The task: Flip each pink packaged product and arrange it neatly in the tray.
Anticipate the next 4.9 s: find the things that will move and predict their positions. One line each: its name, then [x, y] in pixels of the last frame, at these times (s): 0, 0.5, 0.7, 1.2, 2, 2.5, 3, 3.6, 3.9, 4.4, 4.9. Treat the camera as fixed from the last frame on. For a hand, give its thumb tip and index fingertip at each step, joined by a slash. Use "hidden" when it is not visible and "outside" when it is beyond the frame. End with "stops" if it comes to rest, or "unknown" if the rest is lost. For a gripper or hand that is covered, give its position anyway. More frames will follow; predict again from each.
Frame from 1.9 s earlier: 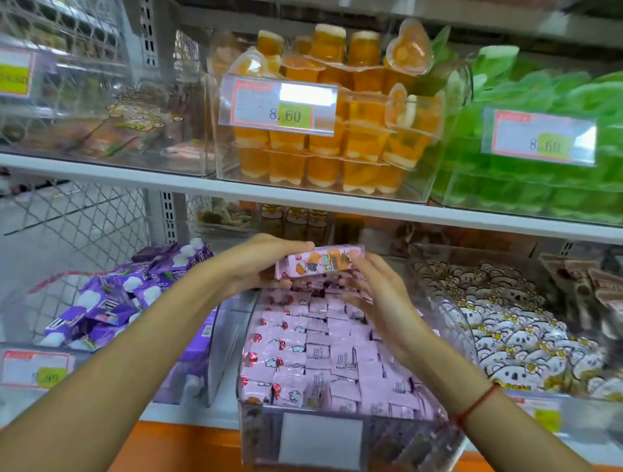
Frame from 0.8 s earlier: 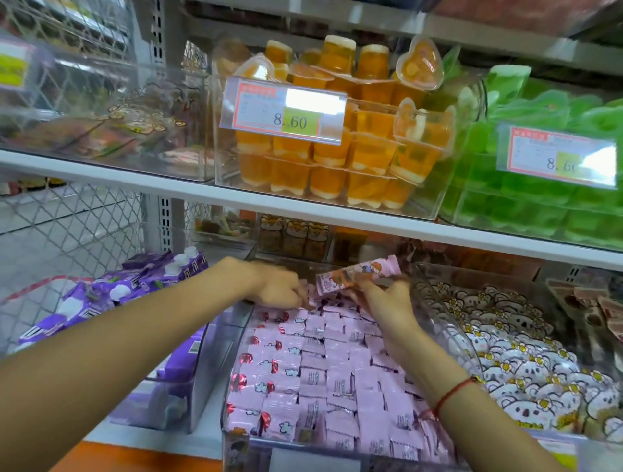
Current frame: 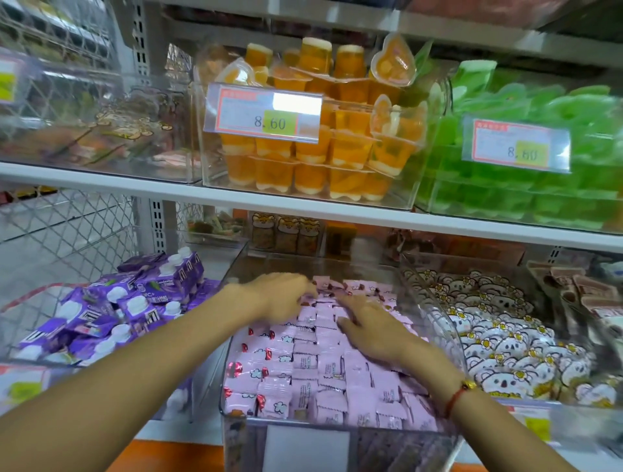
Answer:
pink snack packet: hidden hidden hidden [324, 298] [339, 271] [348, 264] [344, 273] [338, 279] [328, 292] hidden hidden
left hand: [293, 297]/[319, 293] [313, 289]/[322, 285] [330, 300]/[331, 293] [325, 276]/[325, 276] [329, 246]/[340, 234] [345, 280]/[341, 278] [341, 281]/[338, 292] [300, 299]/[320, 295] [294, 297]/[314, 290] [308, 304]/[325, 297] [328, 314]/[326, 302]
right hand: [336, 311]/[331, 287] [342, 299]/[338, 294] [339, 305]/[334, 299] [337, 307]/[335, 310] [345, 266]/[347, 261] [360, 264]/[347, 279] [351, 251]/[351, 251] [347, 265]/[361, 262] [329, 291]/[327, 275] [356, 289]/[341, 280] [336, 307]/[335, 302]

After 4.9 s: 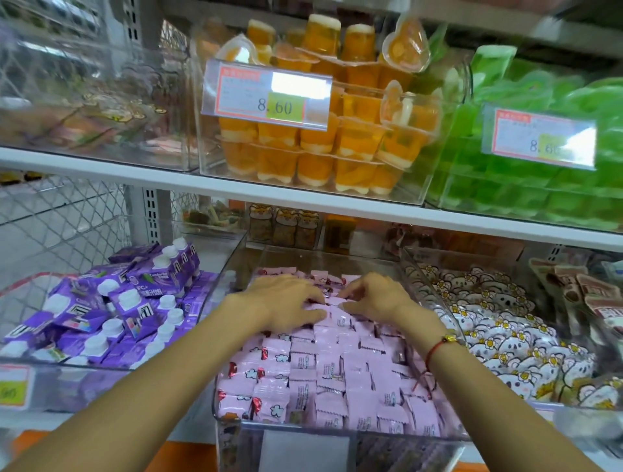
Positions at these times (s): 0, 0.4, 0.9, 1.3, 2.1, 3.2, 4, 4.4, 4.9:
pink snack packet: hidden [336, 299] [368, 271] [348, 268] [337, 269] [341, 285] hidden hidden hidden
left hand: [329, 311]/[327, 298] [319, 309]/[336, 304] [317, 305]/[331, 301] [343, 277]/[342, 256] [321, 233]/[328, 266] [305, 300]/[323, 285] [336, 310]/[338, 308] [332, 306]/[344, 296] [334, 308]/[342, 296]
right hand: [337, 303]/[336, 297] [337, 287]/[336, 292] [404, 246]/[394, 251] [385, 250]/[377, 260] [334, 279]/[338, 253] [341, 286]/[349, 260] [364, 284]/[355, 281] [349, 301]/[348, 302] [372, 250]/[368, 256]

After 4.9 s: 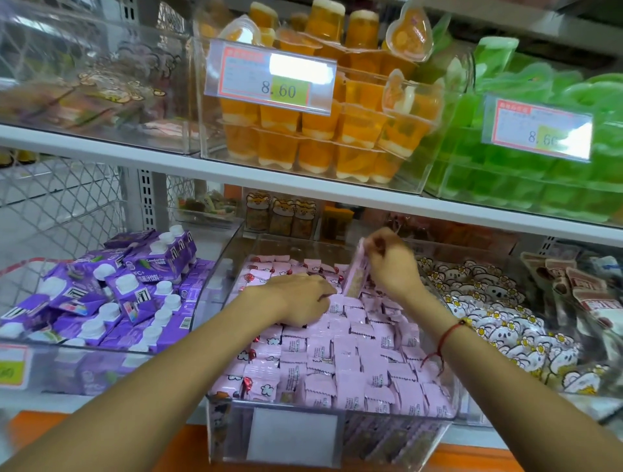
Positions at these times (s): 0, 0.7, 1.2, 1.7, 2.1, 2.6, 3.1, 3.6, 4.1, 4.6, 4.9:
pink snack packet: [356, 270] [349, 257] [339, 255] [367, 244] [370, 254] hidden hidden hidden hidden hidden hidden
pink snack packet: hidden hidden hidden hidden hidden hidden hidden hidden [367, 270] [366, 256] [371, 250]
left hand: [331, 296]/[339, 285] [334, 249]/[335, 253] [325, 229]/[329, 251] [357, 219]/[342, 253] [333, 290]/[344, 280] [325, 292]/[339, 285] [324, 274]/[340, 262] [370, 287]/[369, 284] [365, 244]/[364, 246] [325, 240]/[335, 236] [328, 238]/[340, 249]
right hand: [369, 240]/[365, 245] [381, 241]/[376, 247] [358, 250]/[377, 246] [359, 260]/[371, 239] [358, 257]/[392, 235] [354, 292]/[340, 286] [347, 319]/[343, 308] [349, 320]/[346, 306] [363, 288]/[361, 282] [368, 281]/[373, 259] [380, 247]/[379, 267]

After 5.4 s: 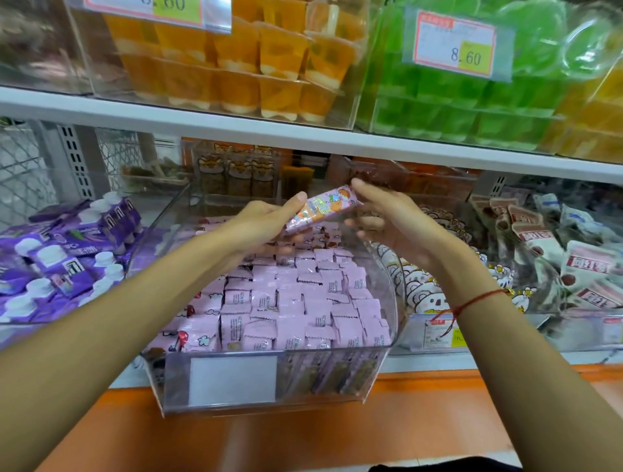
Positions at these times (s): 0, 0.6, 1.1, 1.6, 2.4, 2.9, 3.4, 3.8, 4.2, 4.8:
pink snack packet: [321, 208] [335, 218] hidden hidden hidden hidden hidden hidden hidden hidden
pink snack packet: hidden hidden hidden hidden hidden [335, 220] [349, 213] [366, 215] [387, 203] [338, 221]
left hand: [307, 197]/[309, 225] [299, 240]/[311, 233] [293, 243]/[308, 233] [311, 246]/[322, 240] [333, 248]/[333, 248] [324, 189]/[326, 195] [314, 219]/[328, 224] [348, 206]/[345, 219] [335, 206]/[341, 211] [311, 246]/[326, 234]
right hand: [351, 182]/[340, 199] [335, 208]/[350, 196] [322, 237]/[310, 233] [372, 234]/[364, 223] [389, 250]/[388, 247] [388, 250]/[386, 248] [349, 228]/[360, 190] [369, 206]/[375, 212] [387, 204]/[403, 194] [343, 214]/[340, 191]

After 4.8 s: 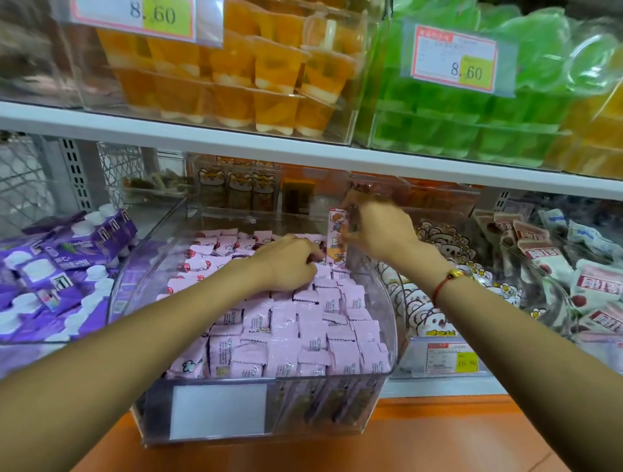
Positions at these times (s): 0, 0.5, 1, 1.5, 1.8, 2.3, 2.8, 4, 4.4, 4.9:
pink snack packet: hidden hidden hidden hidden hidden hidden hidden [224, 244] [281, 223] [282, 230]
left hand: [309, 262]/[325, 249] [322, 255]/[331, 224] [326, 266]/[339, 260] [191, 257]/[211, 197] [162, 269]/[168, 237] [182, 270]/[190, 249] [186, 281]/[187, 249] [226, 228]/[233, 259] [219, 199]/[234, 205] [230, 263]/[237, 263]
right hand: [342, 230]/[339, 206] [343, 250]/[336, 245] [377, 272]/[366, 263] [333, 241]/[325, 230] [256, 273]/[266, 250] [271, 263]/[285, 254] [251, 263]/[258, 272] [280, 209]/[273, 201] [271, 245]/[290, 226] [275, 230]/[300, 199]

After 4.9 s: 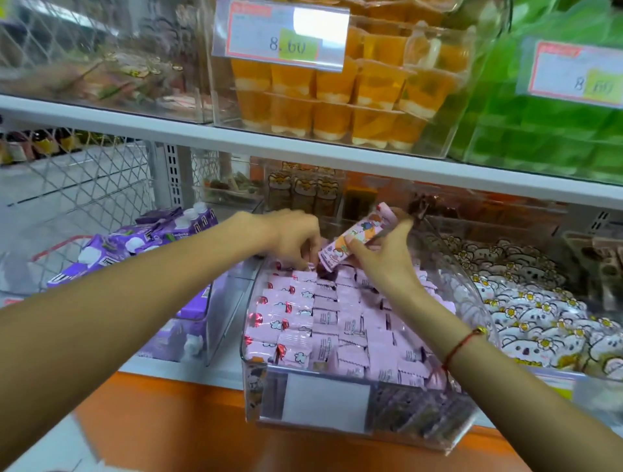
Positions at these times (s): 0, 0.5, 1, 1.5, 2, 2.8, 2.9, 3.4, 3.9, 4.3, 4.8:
pink snack packet: hidden hidden hidden hidden [348, 249] [356, 254] [358, 248] [385, 239] [353, 252] hidden hidden
left hand: [304, 265]/[311, 266] [305, 259]/[315, 255] [319, 272]/[332, 273] [349, 270]/[349, 269] [355, 201]/[349, 213] [341, 224]/[340, 218] [338, 221]/[332, 218] [354, 263]/[338, 254] [322, 268]/[328, 268] [328, 265]/[348, 251] [345, 275]/[337, 279]
right hand: [350, 237]/[377, 209] [334, 268]/[321, 264] [354, 275]/[351, 259] [349, 290]/[343, 279] [349, 287]/[343, 279] [360, 243]/[341, 253] [370, 234]/[344, 248] [413, 223]/[420, 220] [352, 240]/[348, 220] [368, 272]/[344, 262] [367, 275]/[364, 264]

